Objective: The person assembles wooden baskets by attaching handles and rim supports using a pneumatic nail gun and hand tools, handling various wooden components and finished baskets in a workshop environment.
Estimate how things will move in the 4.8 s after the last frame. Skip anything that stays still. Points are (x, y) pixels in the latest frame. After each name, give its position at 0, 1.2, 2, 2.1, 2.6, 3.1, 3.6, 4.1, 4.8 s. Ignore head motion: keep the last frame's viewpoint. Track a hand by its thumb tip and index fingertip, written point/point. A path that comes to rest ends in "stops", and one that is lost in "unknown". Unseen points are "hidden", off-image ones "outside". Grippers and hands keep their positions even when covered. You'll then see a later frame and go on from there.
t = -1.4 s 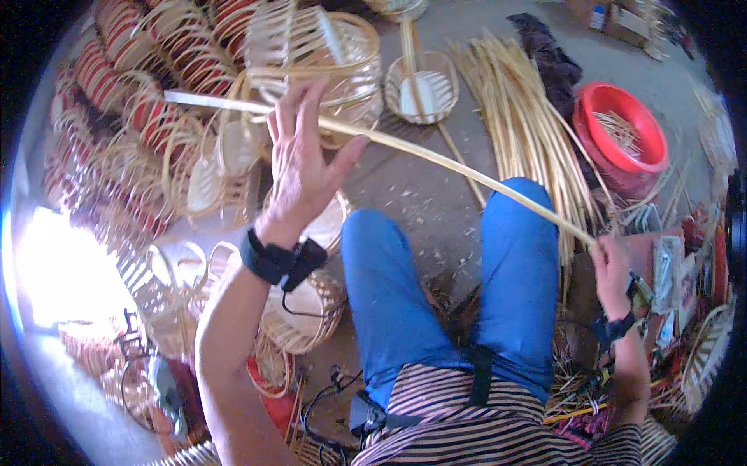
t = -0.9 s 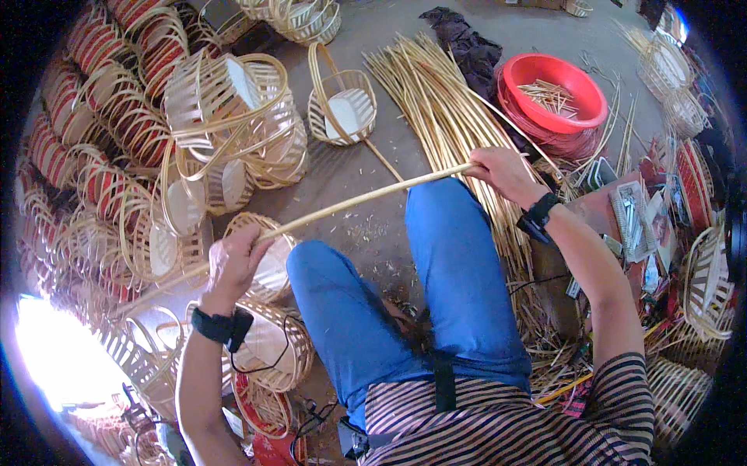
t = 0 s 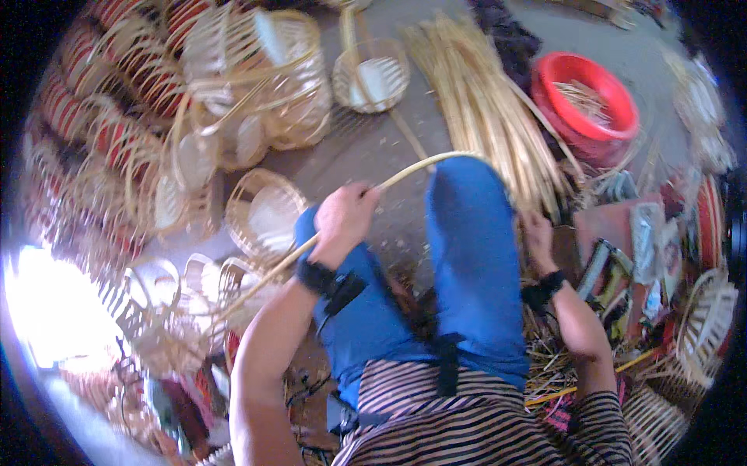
long bamboo handle strip: (385, 184) (574, 43) (535, 32) (538, 36) (607, 113) (591, 109) (391, 85) (304, 73) (291, 61)
oval slatted basket: (268, 217) (275, 213) (216, 288) (226, 299) (256, 313) (183, 305) (407, 237) (398, 216) (420, 230)
left hand: (387, 180)/(374, 187) (320, 223)/(317, 225) (245, 303)/(237, 298) (266, 314)/(260, 309) (289, 305)/(283, 306) (195, 198)/(185, 211) (413, 151)/(391, 155) (356, 164)/(330, 125) (360, 215)/(368, 150)
right hand: (525, 200)/(528, 212) (620, 230)/(615, 245) (594, 209)/(588, 211) (594, 206)/(587, 206) (596, 183)/(594, 180) (555, 164)/(550, 147) (474, 247)/(467, 217) (379, 276)/(380, 285) (482, 260)/(483, 258)

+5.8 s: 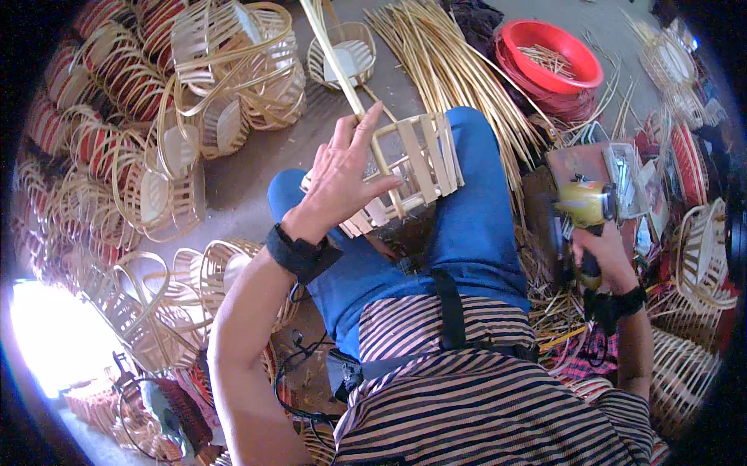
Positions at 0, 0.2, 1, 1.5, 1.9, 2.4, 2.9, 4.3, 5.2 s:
long bamboo handle strip: (333, 64) (343, 73) (373, 78) (359, 75) (364, 60) (352, 71) (365, 72) (298, 43) (152, 188)
oval slatted basket: (391, 172) (397, 177) (403, 181) (399, 178) (407, 199) (406, 202) (408, 204) (388, 203) (397, 165)
gold nail gun with black magazine: (581, 216) (524, 229) (487, 229) (497, 220) (492, 162) (484, 165) (480, 166) (617, 257) (617, 257)
left hand: (405, 174)/(388, 95) (416, 175)/(394, 96) (432, 166)/(410, 86) (428, 165)/(396, 84) (435, 177)/(388, 100) (438, 181)/(379, 101) (438, 181)/(384, 102) (284, 18)/(324, 26) (213, 175)/(250, 191)
right hand: (581, 227)/(579, 215) (533, 253)/(527, 224) (503, 252)/(495, 232) (508, 243)/(499, 219) (509, 191)/(492, 157) (500, 193)/(485, 168) (494, 194)/(477, 170) (524, 175)/(528, 128) (464, 217)/(454, 214)

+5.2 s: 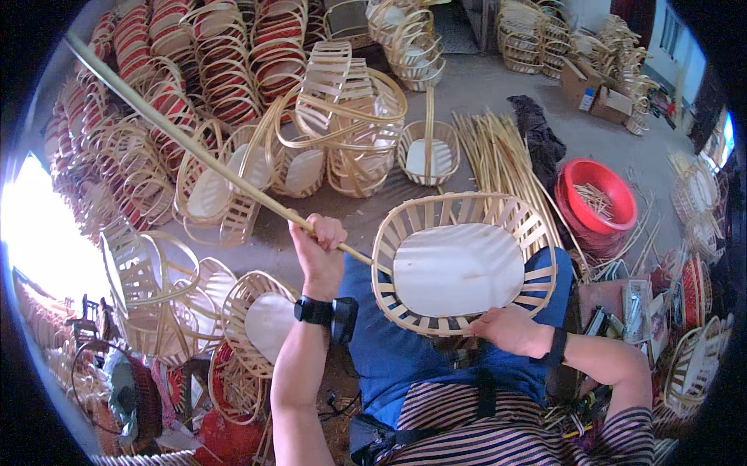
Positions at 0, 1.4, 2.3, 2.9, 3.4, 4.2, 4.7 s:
long bamboo handle strip: (233, 177) (296, 90) (446, 169) (465, 171) (542, 140) (544, 142) (513, 120)
oval slatted basket: (462, 263) (485, 276) (485, 267) (464, 264) (495, 258) (512, 258) (511, 259)
left hand: (298, 201)/(326, 233) (338, 190)/(358, 229) (350, 188)/(344, 222) (305, 197)/(315, 214) (546, 145)/(538, 136) (553, 148)/(543, 147) (544, 129)/(538, 111)
right hand: (495, 323)/(486, 319) outside (525, 170)/(556, 144) (653, 190)/(662, 184) (638, 156)/(657, 153) (632, 162)/(647, 164) (591, 172)/(581, 189)

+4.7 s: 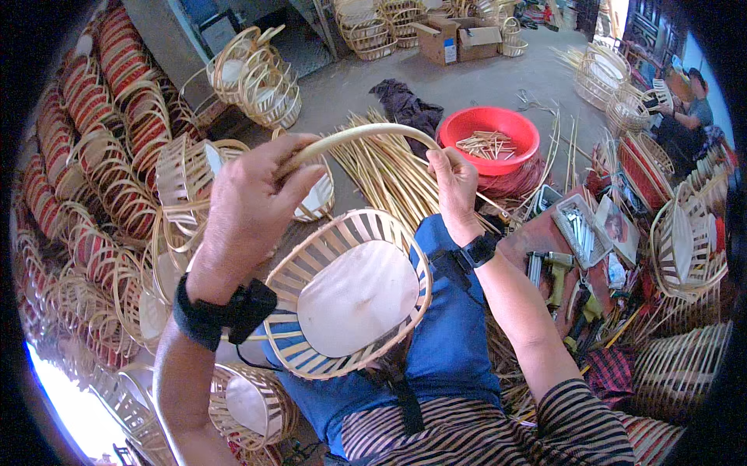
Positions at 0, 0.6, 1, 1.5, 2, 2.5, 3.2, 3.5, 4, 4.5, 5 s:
long bamboo handle strip: (309, 151) (254, 184) (258, 206) (228, 189) (279, 190) (298, 204) (305, 214) (306, 208) (307, 209) (322, 215) (323, 216)
oval slatted basket: (347, 294) (355, 294) (342, 292) (347, 290) (353, 317) (362, 299) (355, 311) (357, 310) (360, 309) stops
gold nail gun with black magazine: (587, 312) (587, 312) (587, 312) (587, 312) (587, 312) (587, 312) (600, 294) (612, 286) (455, 341) (415, 354) (398, 361)
left hand: (317, 153)/(313, 134) (390, 225)/(389, 194) (428, 218)/(414, 214) (410, 231)/(405, 243) (357, 296)/(368, 289) (368, 305)/(349, 242) (375, 306)/(355, 247) (381, 303)/(360, 245) (382, 298)/(360, 244) (388, 293)/(367, 243) (388, 293)/(366, 243)
right hand: (438, 138)/(442, 159) (429, 175)/(421, 193) (413, 195)/(398, 194) (431, 228)/(415, 232) (371, 338)/(365, 345) (364, 321)/(361, 334) (600, 304)/(606, 303) (605, 296)/(610, 291) (496, 351)/(488, 321) (471, 362)/(455, 335) (458, 361)/(435, 333)

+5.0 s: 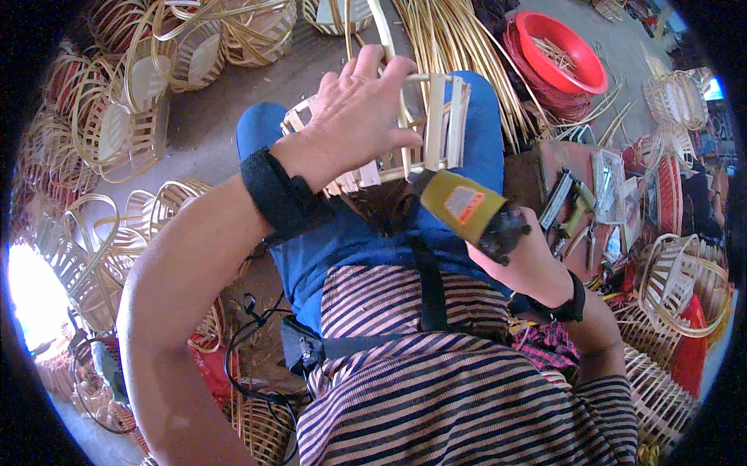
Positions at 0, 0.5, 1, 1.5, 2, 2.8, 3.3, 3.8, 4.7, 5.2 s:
long bamboo handle strip: (376, 12) outside outside outside outside outside outside outside outside outside
oval slatted basket: (383, 135) (380, 137) (375, 159) (374, 159) (370, 158) (353, 120) (349, 124) (359, 131) (353, 138) (359, 134)
gold nail gun with black magazine: (469, 213) (517, 179) (497, 166) (486, 159) (482, 157) (587, 238) (583, 258) stops
left hand: (417, 126)/(416, 60) (414, 131)/(384, 27) (409, 154)/(398, 47) (409, 147)/(394, 42) (409, 144)/(391, 40) (436, 132)/(432, 119) (446, 126)/(454, 102) outside outside outside
right hand: (472, 236)/(465, 193) (507, 213)/(508, 185) (495, 206)/(491, 171) (487, 195)/(482, 163) (479, 189)/(470, 164) (569, 226)/(577, 224) (577, 182)/(587, 179) outside outside outside

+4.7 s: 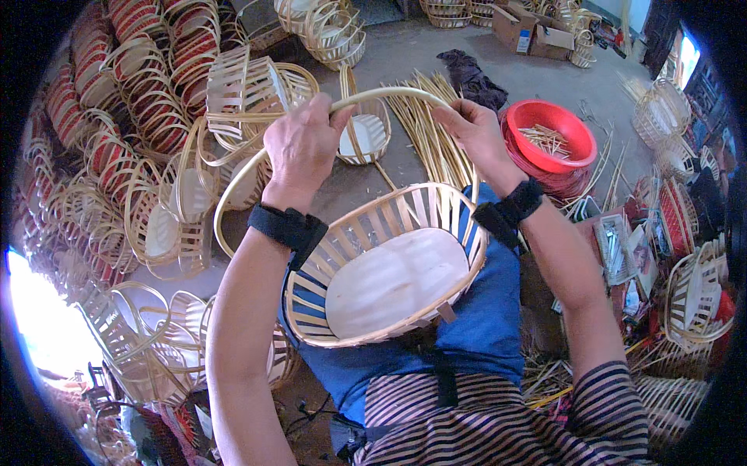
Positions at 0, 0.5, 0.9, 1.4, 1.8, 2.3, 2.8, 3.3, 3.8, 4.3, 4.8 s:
long bamboo handle strip: (356, 98) (347, 75) (331, 91) (394, 85) (383, 88) (366, 49) (366, 38) (391, 71) (378, 132) (357, 129) (354, 126)
oval slatted basket: (385, 266) (390, 262) (405, 259) (426, 268) (413, 268) (406, 275) (385, 251) (391, 219) (405, 281) (390, 298) (404, 265)
left hand: (360, 94)/(331, 105) (353, 100)/(333, 85) (271, 210)/(297, 212) (339, 206)/(363, 229) (306, 218)/(331, 229) (261, 219)/(282, 246) (234, 190)/(247, 196) (432, 259)/(411, 228) (434, 262)/(407, 256) (405, 250)/(387, 243) (393, 254)/(372, 248)
right hand: (440, 99)/(446, 106) (460, 85)/(460, 93) (452, 78)/(454, 38) (358, 191)/(343, 157) (316, 180)/(312, 167) (263, 189)/(256, 170) (518, 110)/(509, 122) (411, 116)/(413, 145) (428, 241)/(434, 238) (398, 230)/(412, 215) (585, 302)/(596, 300)

